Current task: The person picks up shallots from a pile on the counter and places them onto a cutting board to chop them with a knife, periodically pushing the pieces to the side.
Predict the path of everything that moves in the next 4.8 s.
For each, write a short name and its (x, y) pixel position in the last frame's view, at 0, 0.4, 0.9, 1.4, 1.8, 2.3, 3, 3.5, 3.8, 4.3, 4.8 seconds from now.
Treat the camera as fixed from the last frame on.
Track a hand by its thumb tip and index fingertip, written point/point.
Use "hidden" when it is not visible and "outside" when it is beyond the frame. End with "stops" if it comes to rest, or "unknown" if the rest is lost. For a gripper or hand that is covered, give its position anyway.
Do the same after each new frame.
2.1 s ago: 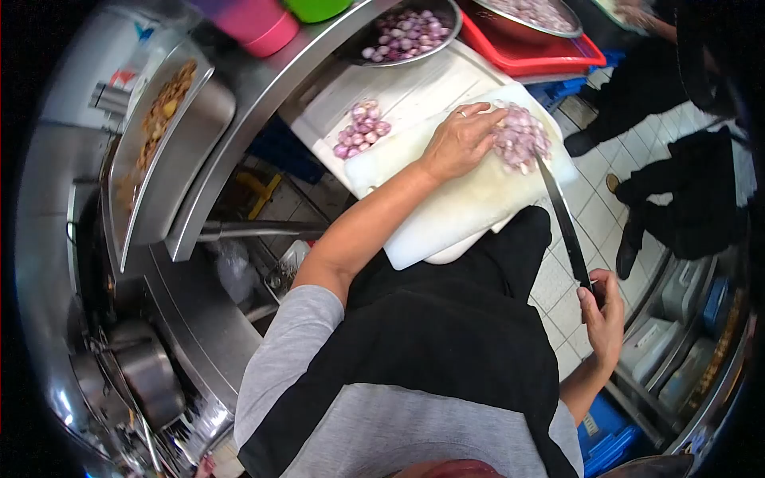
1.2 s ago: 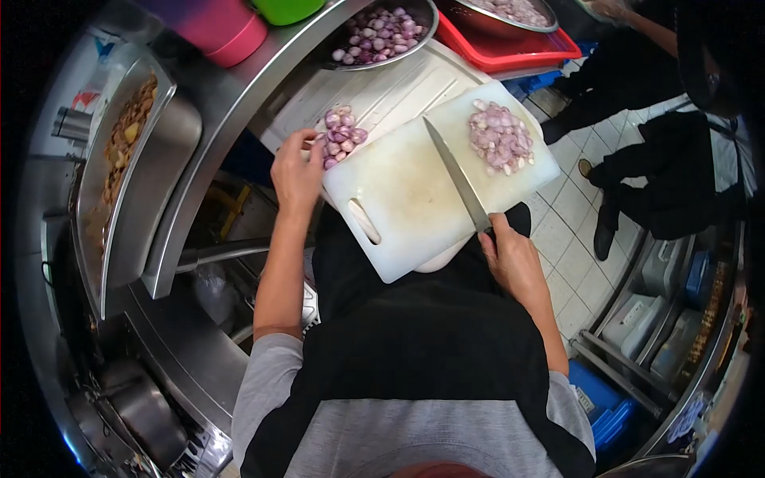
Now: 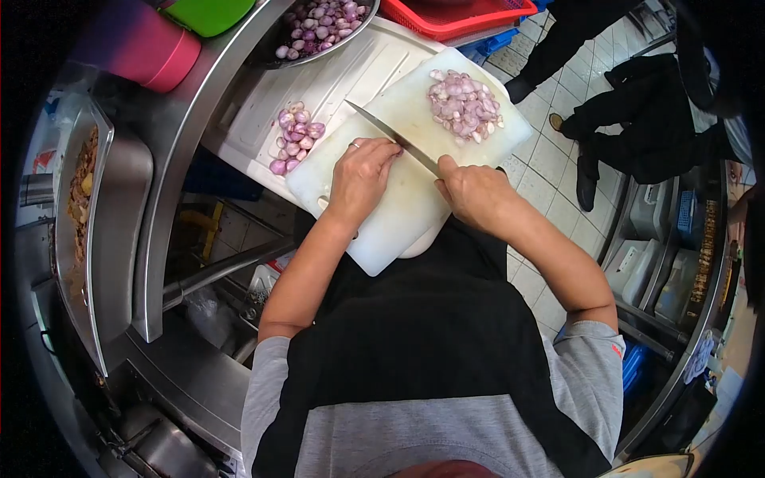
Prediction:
chef's knife: (409, 147) (399, 140) (406, 145) (396, 144) (396, 140) (404, 147) (410, 152) (404, 154) (405, 137) (429, 153) (451, 132)
peeled shallot: hidden hidden hidden hidden hidden hidden hidden hidden hidden (283, 113) (354, 138)
left hand: (391, 157)/(396, 150) (392, 156)/(395, 149) (392, 158)/(394, 152) (391, 158)/(392, 154) (391, 157)/(391, 152) (393, 155)/(395, 149) (391, 162)/(392, 158) (391, 161)/(392, 157) (387, 168)/(393, 159) (274, 119)/(278, 102) (356, 146)/(357, 133)
right hand: (440, 184)/(454, 177) (430, 180)/(444, 172) (440, 183)/(453, 173) (428, 182)/(441, 173) (427, 178)/(442, 170) (439, 188)/(453, 178) (442, 191)/(455, 182) (434, 195)/(447, 185) (437, 171)/(450, 165) (459, 192)/(472, 186) (474, 173)/(490, 169)

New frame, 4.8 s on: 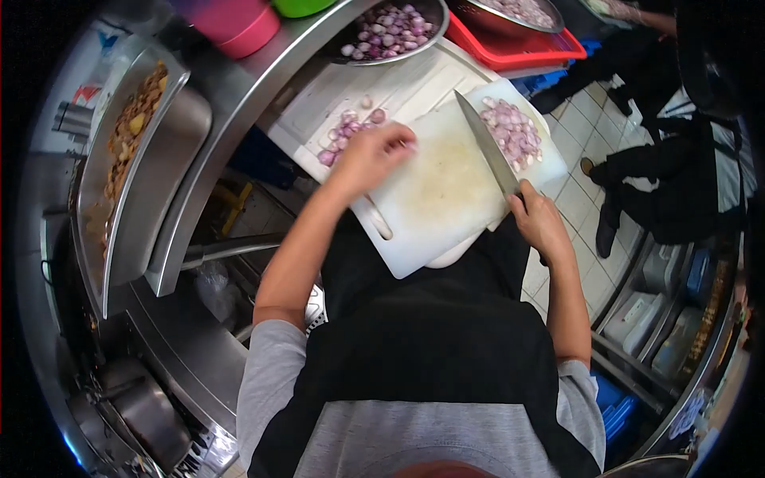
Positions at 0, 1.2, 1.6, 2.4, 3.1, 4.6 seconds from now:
chef's knife: (495, 158) (460, 168) (453, 166) (464, 167) (452, 166) (463, 173)
peeled shallot: (408, 145) (449, 170) (448, 170) (442, 164) (443, 170) (439, 166)
left hand: (408, 153)/(411, 141) (444, 172)/(446, 167) (444, 172)/(444, 167) (445, 169)/(442, 163) (438, 173)/(441, 167) (435, 168)/(436, 160)
right hand: (510, 199)/(524, 198) (484, 207)/(495, 201) (477, 206)/(491, 201) (489, 206)/(499, 199) (473, 207)/(485, 203) (484, 219)/(499, 216)

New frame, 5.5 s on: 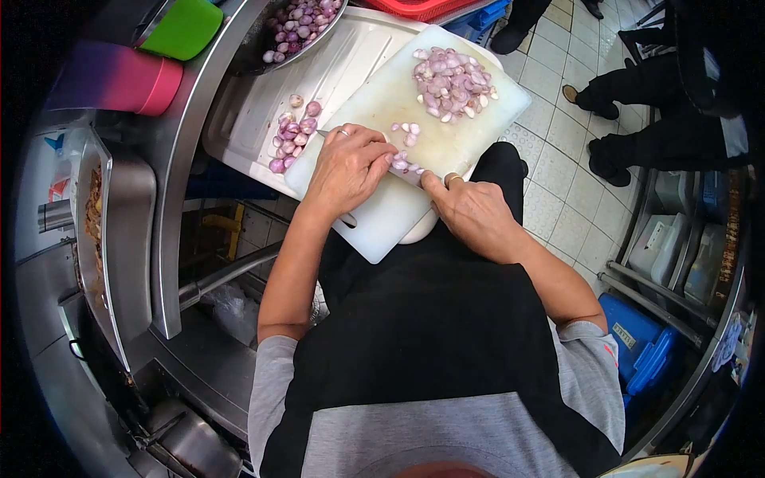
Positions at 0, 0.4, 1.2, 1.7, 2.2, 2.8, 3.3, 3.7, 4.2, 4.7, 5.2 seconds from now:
chef's knife: (392, 167) (425, 180) (409, 189) (436, 140) (425, 155) (424, 156) (422, 163) (437, 161) (428, 174) (441, 114) (425, 129)
peeled shallot: hidden hidden (330, 140) (395, 149) (397, 149) (397, 148) (396, 150) (390, 140) hidden hidden hidden
peeled shallot: (295, 100) (295, 100) (295, 100) (295, 100) (295, 100) (295, 100) (295, 100) (295, 100) (293, 98) (292, 95) (401, 141)
left hand: (389, 158)/(390, 152) (378, 157)/(378, 148) (329, 144)/(330, 137) (393, 158)/(393, 150) (391, 157)/(395, 148) (389, 156)/(394, 149) (388, 157)/(394, 149) (385, 149)/(386, 144) (309, 109)/(312, 101) (297, 97)/(297, 89) (397, 141)/(392, 132)
right hand: (448, 201)/(434, 180) (484, 215)/(472, 189) (467, 221)/(466, 202) (473, 180)/(476, 165) (457, 182)/(469, 192) (451, 187)/(464, 195) (451, 194)/(465, 199) (475, 194)/(488, 193) (480, 209)/(492, 199) (479, 148)/(491, 142) (468, 169)/(482, 163)

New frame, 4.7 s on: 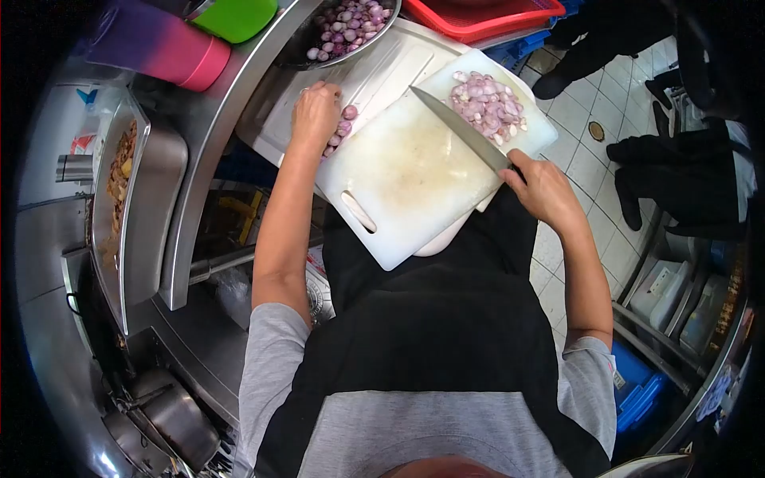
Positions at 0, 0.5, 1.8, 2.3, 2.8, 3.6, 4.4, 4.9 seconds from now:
chef's knife: (472, 137) (455, 150) (441, 151) (431, 145) (436, 149) (432, 150) (455, 136) (437, 151)
peeled shallot: (331, 96) (431, 158) stops
left hand: (337, 98)/(337, 91) (427, 157)/(423, 148) (426, 158)/(427, 149) (425, 159)/(426, 154) stops
right hand: (503, 176)/(515, 171) (490, 194)/(504, 190) (469, 187)/(483, 181) (460, 181)/(474, 175) (466, 186)/(481, 179) (459, 190)/(474, 182) (483, 173)/(497, 168) (468, 190)/(482, 184)

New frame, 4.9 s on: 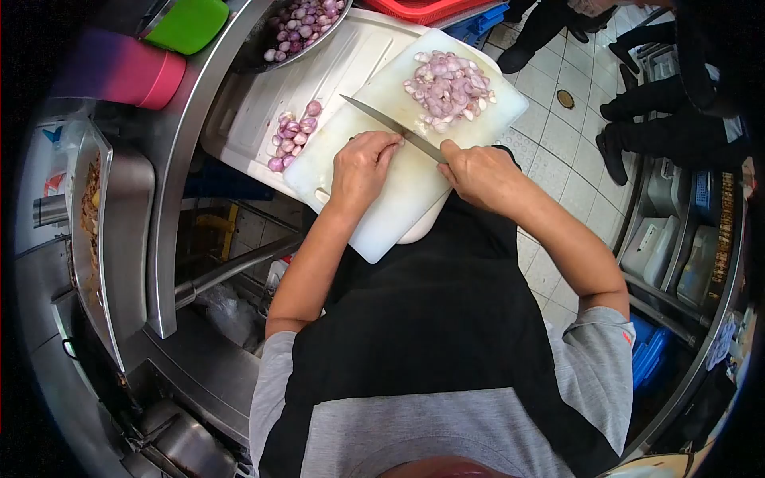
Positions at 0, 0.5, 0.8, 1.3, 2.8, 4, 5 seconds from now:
chef's knife: (406, 134) (403, 132) (399, 132) (401, 130) (421, 115) (409, 122) (405, 122)
peeled shallot: hidden hidden hidden hidden (257, 157) (399, 127) (397, 129)
left hand: (394, 147)/(397, 140) (395, 145)/(395, 140) (393, 145)/(392, 140) (394, 145)/(392, 140) (257, 157)/(254, 147) (395, 134)/(397, 126) (393, 135)/(394, 128)
right hand: (444, 169)/(457, 161) (439, 165)/(453, 158) (435, 167)/(448, 159) (437, 164)/(451, 155) (452, 151)/(466, 150) (445, 159)/(457, 153) (438, 156)/(449, 149)

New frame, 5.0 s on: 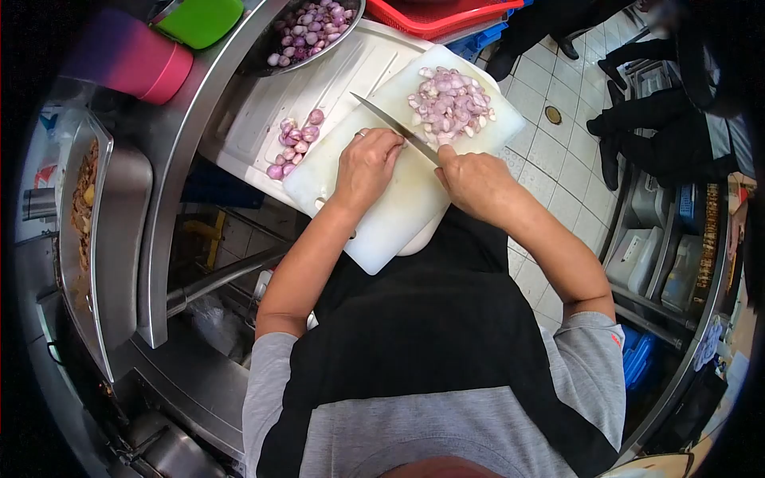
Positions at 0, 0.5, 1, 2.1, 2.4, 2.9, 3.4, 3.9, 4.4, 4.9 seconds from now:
chef's knife: (410, 136) (400, 130) (408, 137) (404, 137) (406, 139) (398, 133) (400, 136) (405, 145) (437, 127) (422, 133)
peeled shallot: hidden hidden hidden hidden hidden hidden hidden hidden (288, 128) (406, 138)
right hand: (441, 171)/(451, 165) (434, 166)/(445, 161) (435, 172)/(448, 166) (431, 173)/(446, 168) (433, 173)/(446, 165) (427, 170)/(440, 165) (425, 175)/(441, 169) (444, 181)/(459, 176) (463, 162)/(474, 163) (453, 169)/(466, 165)

